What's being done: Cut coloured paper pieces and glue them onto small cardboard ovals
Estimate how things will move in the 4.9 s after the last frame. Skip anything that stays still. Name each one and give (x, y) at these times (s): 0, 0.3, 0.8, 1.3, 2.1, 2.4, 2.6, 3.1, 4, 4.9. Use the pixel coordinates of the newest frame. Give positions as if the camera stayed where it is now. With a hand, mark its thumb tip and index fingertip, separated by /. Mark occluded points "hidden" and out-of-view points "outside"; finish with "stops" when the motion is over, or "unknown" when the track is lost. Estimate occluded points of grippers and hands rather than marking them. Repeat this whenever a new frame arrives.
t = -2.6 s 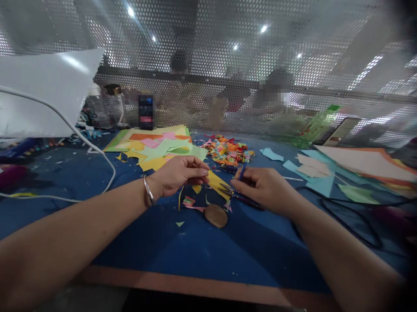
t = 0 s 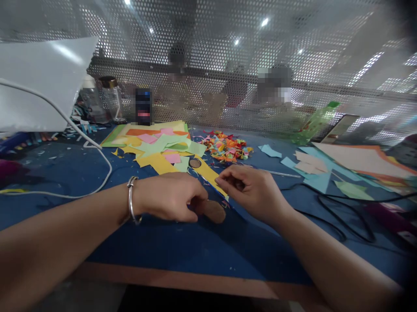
left hand: (194, 218)/(199, 217) (193, 216)/(193, 222) (212, 182)/(210, 174) (214, 184)/(214, 178) (215, 186)/(213, 180) (213, 190)/(211, 181) (215, 188)/(209, 178) (215, 188)/(208, 177) (217, 190)/(216, 179) (201, 175)/(205, 168)
right hand: (219, 181)/(221, 187) (218, 182)/(220, 189) (219, 181)/(220, 188) (218, 182)/(219, 187) (217, 184)/(218, 193) (216, 186)/(218, 194) (216, 186)/(218, 193) (216, 185)/(215, 191) (218, 190)/(219, 196) (227, 197)/(228, 201)

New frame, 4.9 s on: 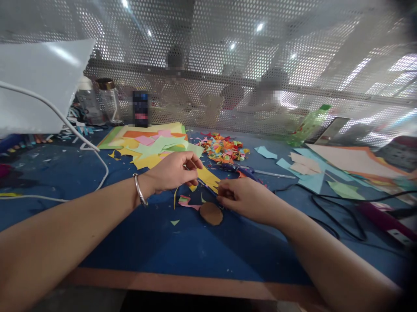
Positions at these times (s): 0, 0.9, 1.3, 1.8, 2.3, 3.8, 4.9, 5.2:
small yellow paper piece: hidden hidden hidden hidden hidden (212, 173) (217, 179) (217, 180)
small light green paper piece: hidden hidden (186, 174) (193, 173) (196, 165) (215, 173) (220, 180) (220, 182)
left hand: (198, 177)/(202, 170) (187, 172)/(193, 172) (190, 179)/(188, 178) (189, 175)/(191, 176) (194, 173)/(193, 171) (215, 176)/(200, 171) (223, 184)/(212, 178) (222, 182)/(212, 181)
right hand: (224, 198)/(225, 203) (227, 201)/(233, 205) (227, 201)/(233, 206) (225, 201)/(232, 205) (224, 201)/(232, 205) (217, 178)/(221, 186) (221, 184)/(222, 188) (221, 186)/(220, 191)

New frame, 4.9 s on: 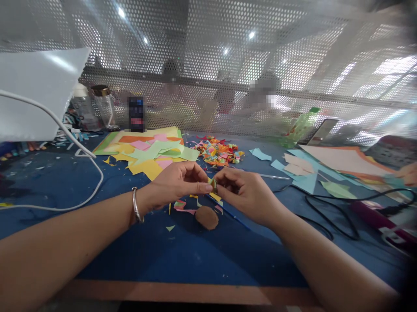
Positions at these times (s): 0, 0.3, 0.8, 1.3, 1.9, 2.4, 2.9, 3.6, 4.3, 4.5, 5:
small yellow paper piece: (211, 183) (211, 184) (210, 188) (209, 184) (204, 189) (201, 203) (208, 187) (211, 183) stops
small light green paper piece: (214, 185) (214, 186) (212, 187) (209, 182) (205, 187) hidden hidden hidden hidden hidden hidden
left hand: (216, 188)/(206, 182) (215, 187)/(206, 186) (212, 185)/(207, 189) (205, 184)/(207, 184) (206, 188)/(206, 182) (205, 194)/(208, 184) (199, 174)/(199, 172) (199, 181)/(206, 184) (198, 181)/(206, 182) (201, 186)/(204, 186) (206, 188)/(206, 185)
right hand: (215, 188)/(216, 192) (215, 190)/(214, 195) (214, 191)/(214, 195) (215, 189)/(213, 193) (213, 193)/(208, 195) (210, 208)/(202, 204) (217, 192)/(210, 188) (218, 188)/(213, 184) stops

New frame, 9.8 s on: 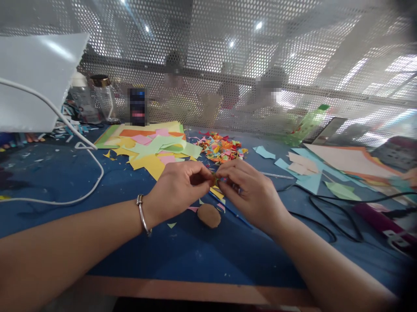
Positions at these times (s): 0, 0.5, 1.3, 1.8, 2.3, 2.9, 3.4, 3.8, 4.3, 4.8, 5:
blue hot glue gun: hidden (246, 172) (246, 172) (246, 172) (242, 171) (256, 153) (252, 143) (255, 148) (244, 156) stops
small light green paper piece: (215, 178) hidden hidden (197, 170) (191, 158) (191, 156) (193, 156) (194, 156) (196, 160) stops
left hand: (211, 183)/(214, 183) (207, 183)/(204, 188) (197, 189)/(199, 195) (190, 171)/(192, 174) (185, 162)/(185, 162) (186, 161)/(186, 164) (189, 161)/(188, 164) (191, 160)/(188, 163) (189, 163)/(190, 165) stops
right hand: (222, 180)/(215, 182) (216, 183)/(210, 185) (216, 188)/(208, 193) (230, 167)/(229, 168) (242, 177)/(250, 179) (251, 154)/(255, 164) (255, 157)/(242, 162) (245, 162)/(250, 175) (229, 169)/(232, 182) (226, 172)/(225, 179) (226, 175)/(224, 179)

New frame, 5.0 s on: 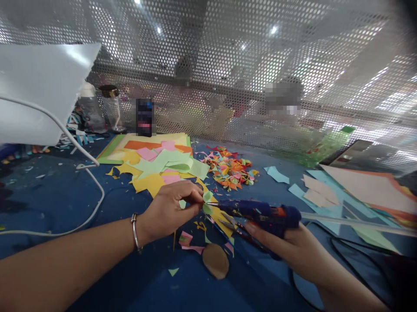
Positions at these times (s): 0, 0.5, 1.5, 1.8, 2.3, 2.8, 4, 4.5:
blue hot glue gun: (268, 218) (268, 218) (268, 216) (272, 208) (257, 207) (243, 209) hidden hidden
small yellow paper piece: hidden hidden hidden hidden hidden (211, 221) (220, 211) (214, 212)
small light green paper piece: (207, 203) (207, 203) (207, 206) (201, 194) (206, 201) (204, 200) (208, 204) (210, 197)
left hand: (199, 205)/(201, 210) (198, 204)/(200, 209) (199, 208)/(200, 212) (194, 198)/(194, 201) (198, 206)/(199, 206) (198, 205)/(198, 205) (207, 208)/(201, 204) (212, 206)/(201, 200)
right hand: (243, 226)/(237, 225) (245, 226)/(250, 240) (246, 225)/(247, 233) (251, 216)/(258, 223) (243, 205)/(264, 227) (216, 225)/(212, 228) (220, 207)/(223, 210) (221, 204)/(222, 207)

